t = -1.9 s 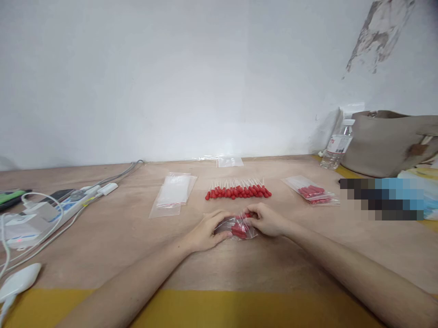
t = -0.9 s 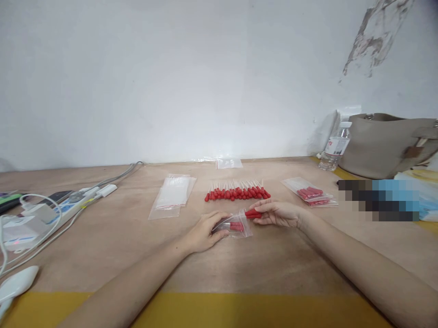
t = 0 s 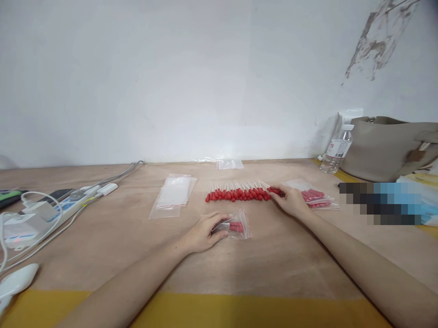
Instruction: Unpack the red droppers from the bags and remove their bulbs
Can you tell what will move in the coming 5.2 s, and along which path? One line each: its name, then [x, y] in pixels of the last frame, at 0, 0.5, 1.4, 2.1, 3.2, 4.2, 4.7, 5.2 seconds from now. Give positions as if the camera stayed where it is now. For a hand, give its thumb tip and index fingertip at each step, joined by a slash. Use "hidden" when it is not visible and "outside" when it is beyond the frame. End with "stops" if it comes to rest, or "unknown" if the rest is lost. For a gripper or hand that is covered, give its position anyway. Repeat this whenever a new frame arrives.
clear zip bag: [229, 226] [230, 226] [229, 226] [229, 227] hidden hidden [224, 232] [189, 193]
bunch of red-bulb droppers: [231, 226] [232, 226] [231, 227] [232, 228] [264, 189] [241, 193] hidden hidden
right hand: [272, 194]/[269, 188] [272, 192]/[269, 186] [270, 194]/[270, 189] [238, 235]/[236, 226] [274, 181]/[270, 180] [237, 205]/[231, 201] [248, 237]/[240, 226] [307, 202]/[309, 198]

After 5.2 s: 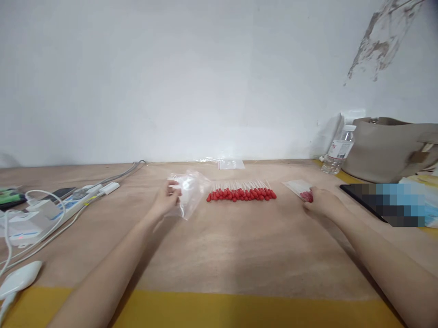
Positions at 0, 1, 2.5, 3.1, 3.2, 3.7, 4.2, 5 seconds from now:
clear zip bag: [190, 193] [176, 192] stops
clear zip bag: [302, 190] [235, 227] [226, 240] [227, 240] [228, 239] [225, 237] [229, 228] [229, 225]
left hand: [181, 193]/[179, 189] [230, 233]/[233, 211] [241, 223]/[244, 224] [241, 223]/[242, 226] [240, 221]/[241, 226] [237, 223]/[242, 218] [230, 235]/[234, 213] [234, 233]/[236, 215]
right hand: [308, 203]/[310, 199] [241, 205]/[244, 212] [244, 227]/[244, 224] [240, 219]/[245, 225] [242, 219]/[248, 224] [244, 229]/[238, 233] [240, 241]/[234, 220] [241, 221]/[237, 224]

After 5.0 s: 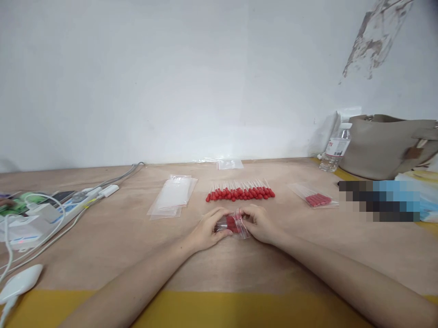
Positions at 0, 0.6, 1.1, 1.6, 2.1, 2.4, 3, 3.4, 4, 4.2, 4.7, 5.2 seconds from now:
bunch of red-bulb droppers: hidden [237, 217] [263, 203] [276, 181] [277, 186] [275, 189] stops
bunch of red-bulb droppers: hidden hidden hidden hidden hidden hidden hidden [233, 226] [246, 215] [265, 192] [249, 188] hidden
left hand: [233, 232]/[235, 214] [232, 232]/[234, 212] [229, 231]/[231, 210] [229, 231]/[231, 210] [229, 231]/[231, 211] [230, 232]/[231, 211] [229, 235]/[231, 213] [233, 239]/[235, 214] [231, 239]/[234, 215] [230, 242]/[235, 218] [230, 243]/[235, 220] unknown
right hand: [240, 220]/[236, 223] [239, 222]/[235, 216] [269, 200]/[268, 198] [281, 189]/[279, 185] [278, 189]/[279, 187] [275, 190]/[275, 190] [253, 212]/[252, 214] [238, 234]/[242, 229] [252, 211]/[253, 209] [272, 187]/[270, 183] [252, 190]/[243, 189] [253, 212]/[253, 215]

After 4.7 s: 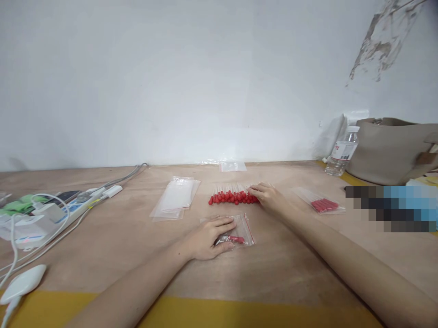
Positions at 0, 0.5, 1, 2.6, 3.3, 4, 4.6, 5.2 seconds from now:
clear zip bag: [233, 231] [232, 231] [231, 232] [231, 235] [207, 209] [173, 197] stops
clear zip bag: [320, 201] [320, 201] [320, 201] [320, 201] [314, 201] [250, 234] [248, 230] [254, 239]
red-bulb dropper: [233, 239] [234, 238] [234, 238] [244, 192] hidden hidden hidden hidden
right hand: [255, 193]/[247, 192] [257, 216]/[257, 219] [240, 244]/[242, 244] [237, 191]/[239, 192] [319, 211]/[326, 214] [230, 220]/[238, 230] [245, 226]/[244, 225] [234, 223]/[231, 225]

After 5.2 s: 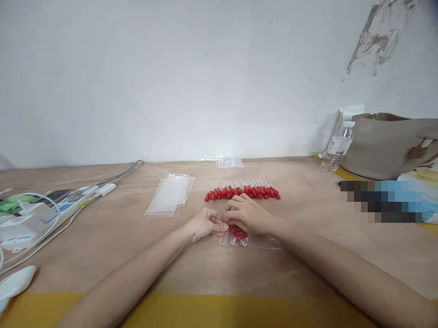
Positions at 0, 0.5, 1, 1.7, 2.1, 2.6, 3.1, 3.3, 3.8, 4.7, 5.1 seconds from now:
clear zip bag: [249, 236] [249, 238] [246, 241] [245, 240] [241, 224] [243, 222] stops
bunch of red-bulb droppers: hidden hidden hidden hidden [233, 228] [235, 226] [234, 221] [234, 221] [234, 222] [183, 180] [203, 189]
left hand: [232, 229]/[230, 224] [232, 231]/[229, 225] [232, 225]/[230, 223] [219, 224]/[223, 217] [220, 220]/[226, 220] [231, 231]/[230, 219] [230, 224]/[234, 222] [232, 227]/[236, 222] [233, 227]/[238, 220] [180, 185]/[179, 180] [208, 194]/[204, 188]
right hand: [230, 220]/[227, 222] [229, 220]/[227, 223] [229, 220]/[228, 221] [231, 218]/[228, 221] [250, 233]/[248, 223] [253, 223]/[251, 218] stops

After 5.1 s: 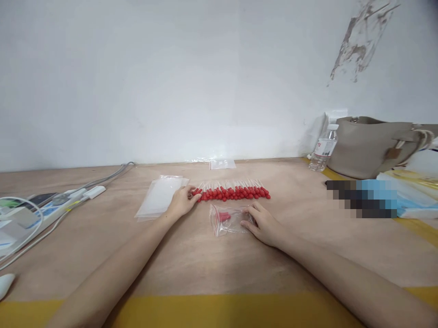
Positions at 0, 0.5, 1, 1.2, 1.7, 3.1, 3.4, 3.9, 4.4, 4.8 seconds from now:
bunch of red-bulb droppers: [229, 216] [228, 216] [229, 216] [229, 216] [228, 215] [179, 172] [199, 187] [200, 192] stops
left hand: [200, 195]/[197, 189] [200, 193]/[197, 194] [197, 188]/[194, 193] [201, 191]/[196, 196] [218, 219]/[222, 216] [174, 175]/[175, 173] [195, 188]/[203, 188] [200, 194]/[208, 188] [213, 236]/[224, 220] [216, 226]/[210, 207]
right hand: [244, 221]/[243, 216] [245, 221]/[244, 216] [245, 221]/[243, 215] [245, 221]/[244, 216] [244, 221]/[243, 217] [243, 227]/[236, 214] [243, 227]/[236, 214] [243, 227]/[236, 214] [245, 231]/[236, 213] [243, 233]/[234, 214]

